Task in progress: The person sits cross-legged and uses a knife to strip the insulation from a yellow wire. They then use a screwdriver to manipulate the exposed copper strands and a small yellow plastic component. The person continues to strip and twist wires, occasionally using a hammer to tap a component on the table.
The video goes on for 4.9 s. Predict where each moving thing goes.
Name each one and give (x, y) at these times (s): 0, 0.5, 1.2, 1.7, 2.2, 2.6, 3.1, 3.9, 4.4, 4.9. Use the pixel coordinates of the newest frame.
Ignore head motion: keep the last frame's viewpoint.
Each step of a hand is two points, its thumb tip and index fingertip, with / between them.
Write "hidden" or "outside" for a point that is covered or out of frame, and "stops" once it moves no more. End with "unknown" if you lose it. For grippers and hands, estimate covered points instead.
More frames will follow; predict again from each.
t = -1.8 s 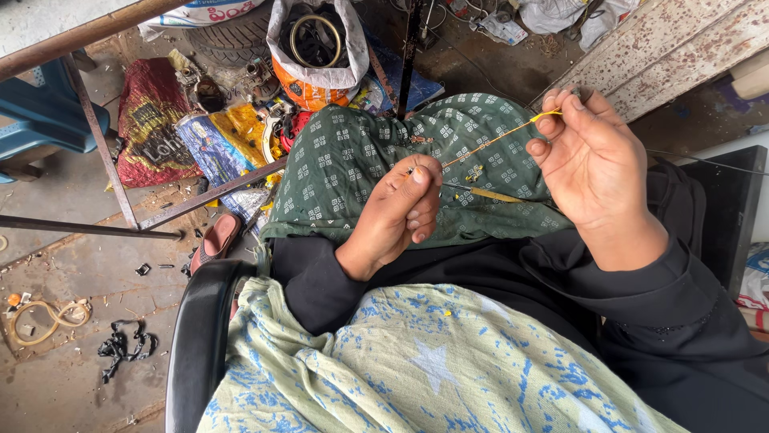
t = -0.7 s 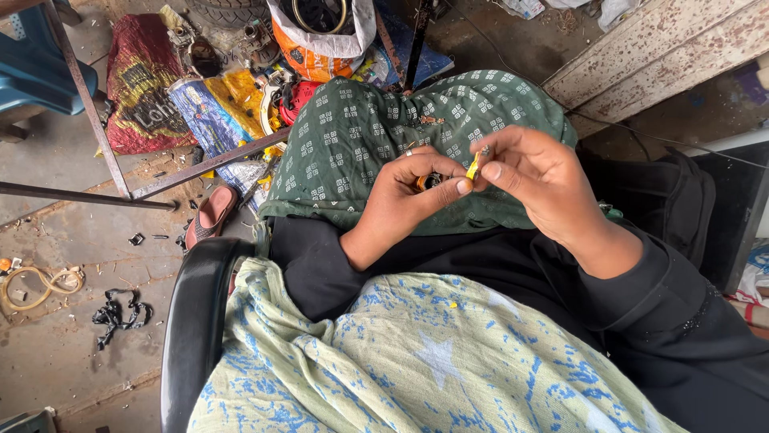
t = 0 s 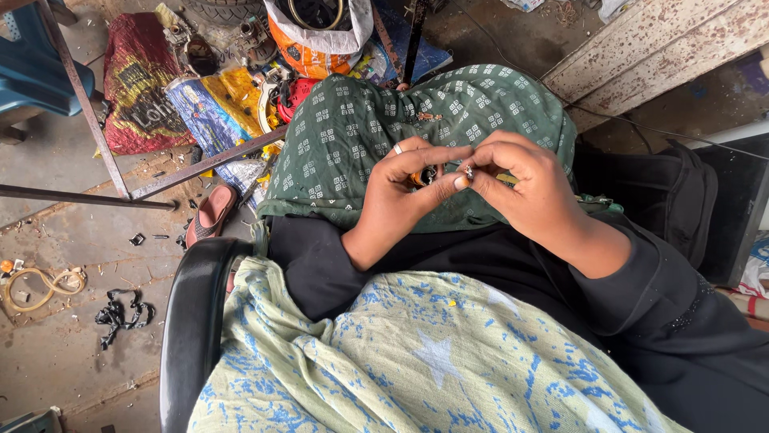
thin copper wire: (442, 176) (389, 123) (431, 167) (440, 178) (441, 181) (438, 187) (438, 175) (395, 142) stops
small yellow insulation sleeve: (450, 194) (428, 210) (518, 120) (472, 58) hidden hidden hidden hidden hidden hidden
left hand: (463, 187)/(463, 154) (391, 125)/(395, 115) (448, 169)/(451, 162) (462, 191)/(465, 174) (464, 187)/(463, 178) (463, 189)/(454, 182) (460, 184)/(463, 179) (412, 147)/(416, 147) (413, 143)/(421, 133) (415, 143)/(424, 135)
right hand: (464, 176)/(469, 169) (440, 209)/(445, 205) (461, 179)/(464, 155) (476, 176)/(474, 165) (482, 175)/(466, 156) (474, 178)/(475, 172) (484, 163)/(472, 163) (526, 167)/(524, 160) (517, 184)/(509, 168) (471, 201)/(460, 183)

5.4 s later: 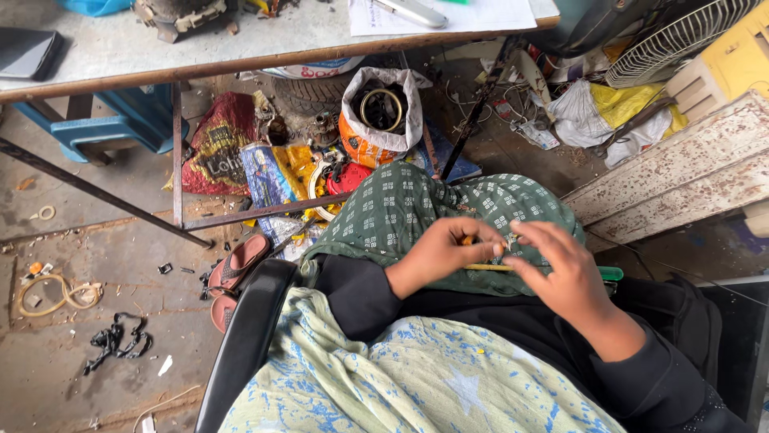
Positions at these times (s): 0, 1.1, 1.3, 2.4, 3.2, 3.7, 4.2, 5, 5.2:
thin copper wire: (478, 242) (536, 221) (559, 217) (504, 240) (477, 207) (482, 176) (503, 109) hidden hidden
long screwdriver with green handle and yellow shaft: (511, 268) (511, 268) (511, 268) (511, 268) (511, 268) (511, 268) (511, 268) (544, 261) (549, 266)
left hand: (497, 250)/(500, 246) (489, 228)/(489, 204) (490, 230)/(496, 222) (519, 245)/(526, 236) (487, 210)/(486, 200) (511, 186)/(510, 169) (520, 126)/(516, 113) (308, 78)/(295, 78) unknown
right hand: (510, 262)/(513, 228) (599, 216)/(594, 210) (658, 209)/(647, 207) (556, 264)/(557, 244) (529, 257)/(521, 248) (523, 217)/(540, 165) (548, 148)/(542, 135) (550, 272)/(543, 262) (544, 280)/(534, 267)

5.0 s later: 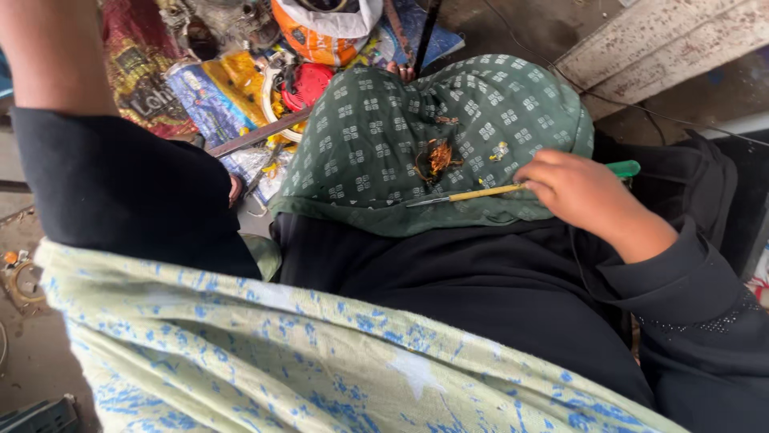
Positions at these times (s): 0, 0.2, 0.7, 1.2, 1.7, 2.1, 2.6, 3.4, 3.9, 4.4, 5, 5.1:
long screwdriver with green handle and yellow shaft: (521, 186) (527, 192) (548, 163) (630, 106) (282, 38) outside outside outside outside outside outside outside
right hand: (530, 191)/(521, 179) (523, 201)/(511, 187) (562, 170)/(551, 156) (695, 120)/(661, 114) (395, 99)/(370, 46) (326, 34)/outside outside (326, 56)/outside (345, 54)/(337, 8) (337, 18)/outside (311, 33)/outside (307, 34)/outside

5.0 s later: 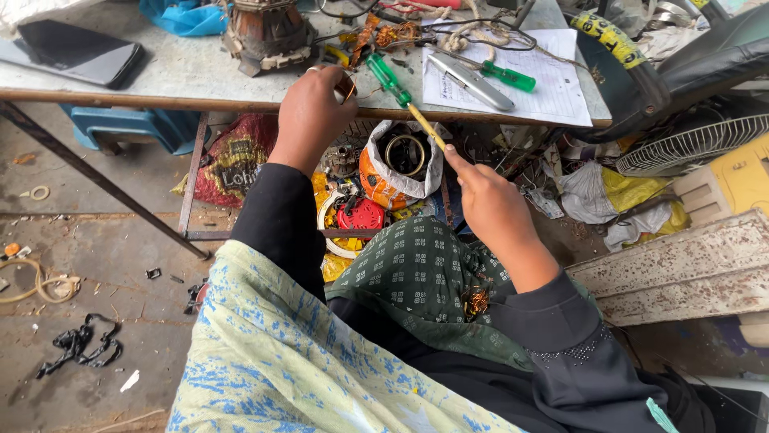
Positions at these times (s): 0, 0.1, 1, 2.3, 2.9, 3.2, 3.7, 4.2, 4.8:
thin copper wire: (350, 90) (348, 89) (362, 101) (365, 99) (365, 103) (362, 98) (375, 95) (455, 128) (536, 302)
long screwdriver with green handle and yellow shaft: (427, 125) (426, 127) (477, 54) (450, 115) (436, 122) (454, 97) (398, 65) (435, 80) (435, 80)
left hand: (350, 100)/(342, 87) (351, 97)/(342, 83) (350, 99)/(353, 100) (357, 93)/(356, 92) (360, 96)/(358, 95) (357, 96)/(358, 95) (380, 101)/(386, 93) (455, 94)/(471, 133) (568, 292)/(534, 311)
right hand: (462, 183)/(449, 147) (460, 183)/(448, 147) (496, 161)/(489, 117) (500, 171)/(483, 135) (490, 154)/(482, 139) (485, 152)/(479, 115) (446, 86)/(431, 62) (481, 168)/(473, 163) (558, 347)/(546, 342)

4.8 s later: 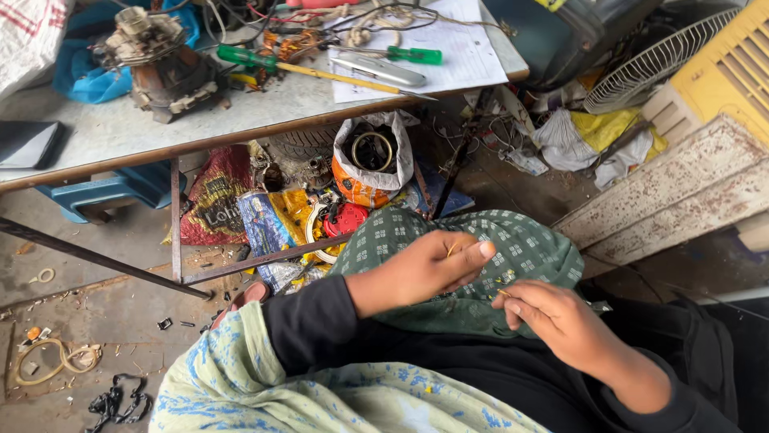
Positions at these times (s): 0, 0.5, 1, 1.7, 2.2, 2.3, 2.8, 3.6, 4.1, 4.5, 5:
thin copper wire: (475, 265) (501, 286) (492, 275) (496, 301) (485, 296) (487, 300) (493, 296) (484, 273) (484, 274) (481, 266) (477, 259)
left hand: (489, 248)/(468, 274) (531, 306)/(531, 290) (525, 299)/(515, 301) (509, 299)/(513, 293) (498, 306)/(497, 296) (497, 306)/(496, 297) (493, 296)/(493, 289) (482, 276)/(473, 269) (485, 277)/(482, 268) (484, 275)/(482, 264) (490, 276)/(490, 266)
right hand: (511, 303)/(502, 301) (555, 301)/(538, 297) (542, 302)/(555, 287) (531, 300)/(535, 298) (505, 308)/(515, 297) (505, 307)/(511, 299) (524, 289)/(503, 295) (502, 277)/(504, 270) (510, 270)/(501, 273) (501, 280)/(505, 270) (505, 279)/(512, 271)

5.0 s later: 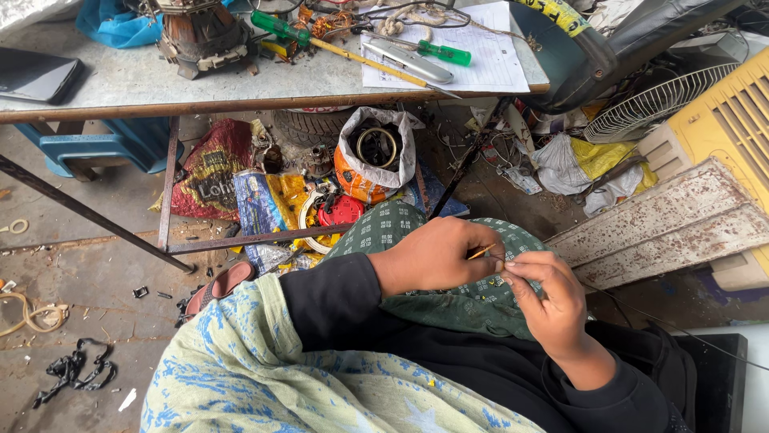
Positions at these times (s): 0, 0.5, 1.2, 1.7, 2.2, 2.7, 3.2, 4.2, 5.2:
thin copper wire: (483, 251) (479, 248) (425, 166) (307, 70) (312, 79) (313, 79) (321, 83) (329, 89) (332, 95)
silver utility knife: (407, 60) (407, 60) (407, 60) (407, 60) (405, 50) (439, 41) (381, 115) (349, 96) (352, 75)
left hand: (496, 268)/(496, 259) (491, 268)/(491, 258) (433, 175)/(422, 162) (307, 80)/(300, 66) (315, 87)/(308, 76) (315, 88)/(310, 82) (308, 85)/(316, 75) (321, 96)/(321, 87) (327, 96)/(325, 77)
right hand: (507, 275)/(515, 268) (511, 272)/(514, 263) (452, 180)/(454, 165) (445, 63)/(444, 54) (428, 73)/(422, 44) (452, 56)/(447, 44) (390, 117)/(380, 93) (366, 117)/(359, 73) (367, 86)/(346, 60)

